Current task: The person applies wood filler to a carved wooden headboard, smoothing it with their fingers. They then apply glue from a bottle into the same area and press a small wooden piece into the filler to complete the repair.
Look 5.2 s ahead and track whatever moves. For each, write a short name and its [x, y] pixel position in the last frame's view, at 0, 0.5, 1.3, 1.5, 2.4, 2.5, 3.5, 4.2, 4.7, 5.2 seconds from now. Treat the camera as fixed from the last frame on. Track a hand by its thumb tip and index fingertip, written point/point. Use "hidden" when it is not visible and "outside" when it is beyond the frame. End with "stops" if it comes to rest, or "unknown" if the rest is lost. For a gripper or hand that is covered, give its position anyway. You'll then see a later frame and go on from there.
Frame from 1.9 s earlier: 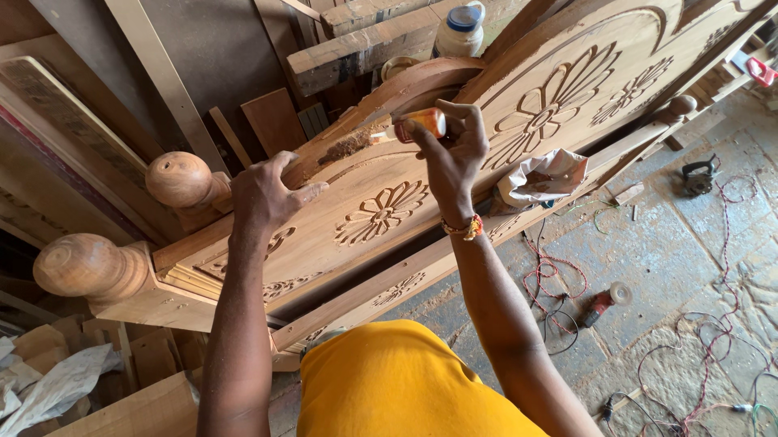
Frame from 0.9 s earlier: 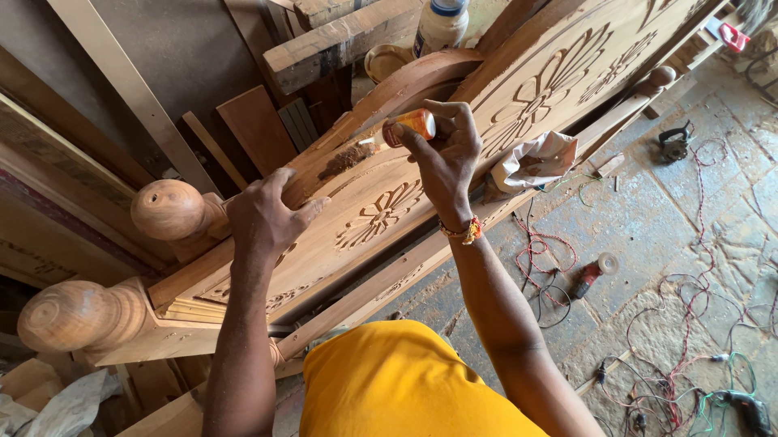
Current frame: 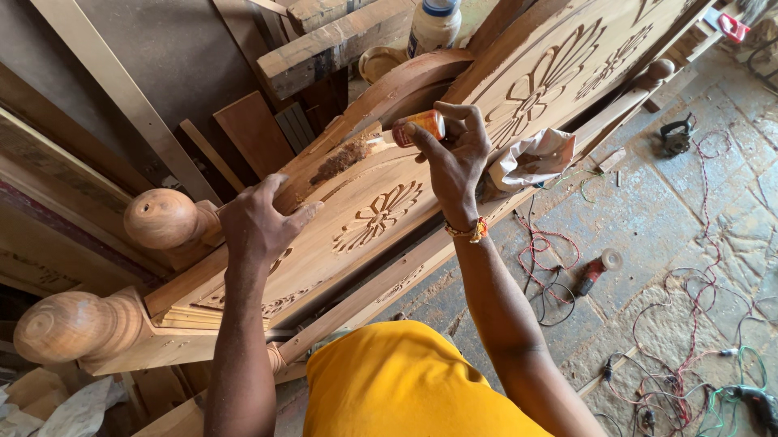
small orange glue bottle with white nozzle: [417, 129] [410, 132] [473, 216] [477, 243] [469, 244] [468, 242] [538, 237] [621, 189] [605, 250] [572, 358]
flat wooden stick: hidden hidden hidden hidden [241, 178] [233, 155] [103, 187] [74, 215] [55, 233] [26, 276]
left hand: [319, 207]/[283, 176] [314, 209]/[278, 178] [317, 219]/[283, 198] [292, 196]/[286, 205] [254, 166]/[247, 173] [247, 152]/[244, 157] [86, 238]/[83, 241] unknown
right hand: [411, 127]/[434, 106] [405, 131]/[428, 111] [482, 223]/[487, 208] [486, 251]/[492, 237] [479, 254]/[482, 239] [479, 253]/[481, 238] [546, 254]/[562, 232] [618, 204]/[630, 179] [600, 260]/[611, 244] [569, 368]/[582, 352]

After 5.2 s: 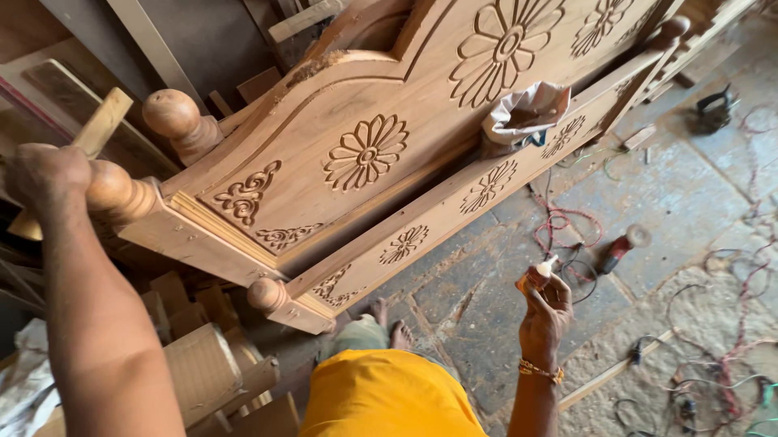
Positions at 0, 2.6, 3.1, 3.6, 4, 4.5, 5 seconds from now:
small orange glue bottle with white nozzle: [536, 277] [445, 186] stops
flat wooden stick: [73, 160] hidden [393, 429] [361, 379] [330, 322] [326, 366] [326, 357]
pinch of sawdust filler: hidden hidden hidden hidden [453, 59] [324, 74] [324, 78]
right hand: [533, 286]/[547, 273] [519, 108]/[517, 112] [504, 120]/[506, 124] [532, 95]/[532, 100] [459, 57]/[461, 57] [321, 63]/[322, 69] [326, 67]/[327, 73]

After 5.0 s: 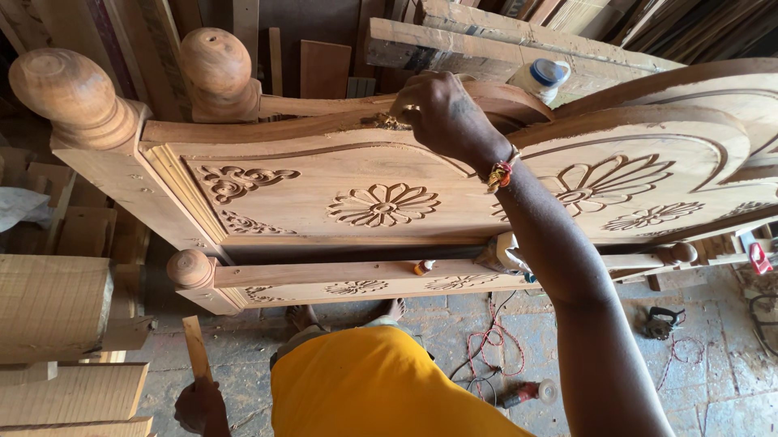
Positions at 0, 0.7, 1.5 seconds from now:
flat wooden stick: [199, 362] [208, 360] [314, 221]
left hand: [193, 362]/[208, 378] [204, 363]/[218, 375] [305, 261]/[302, 250]
right hand: [399, 107]/[396, 114] [423, 109]/[422, 110] [434, 160]/[438, 148]

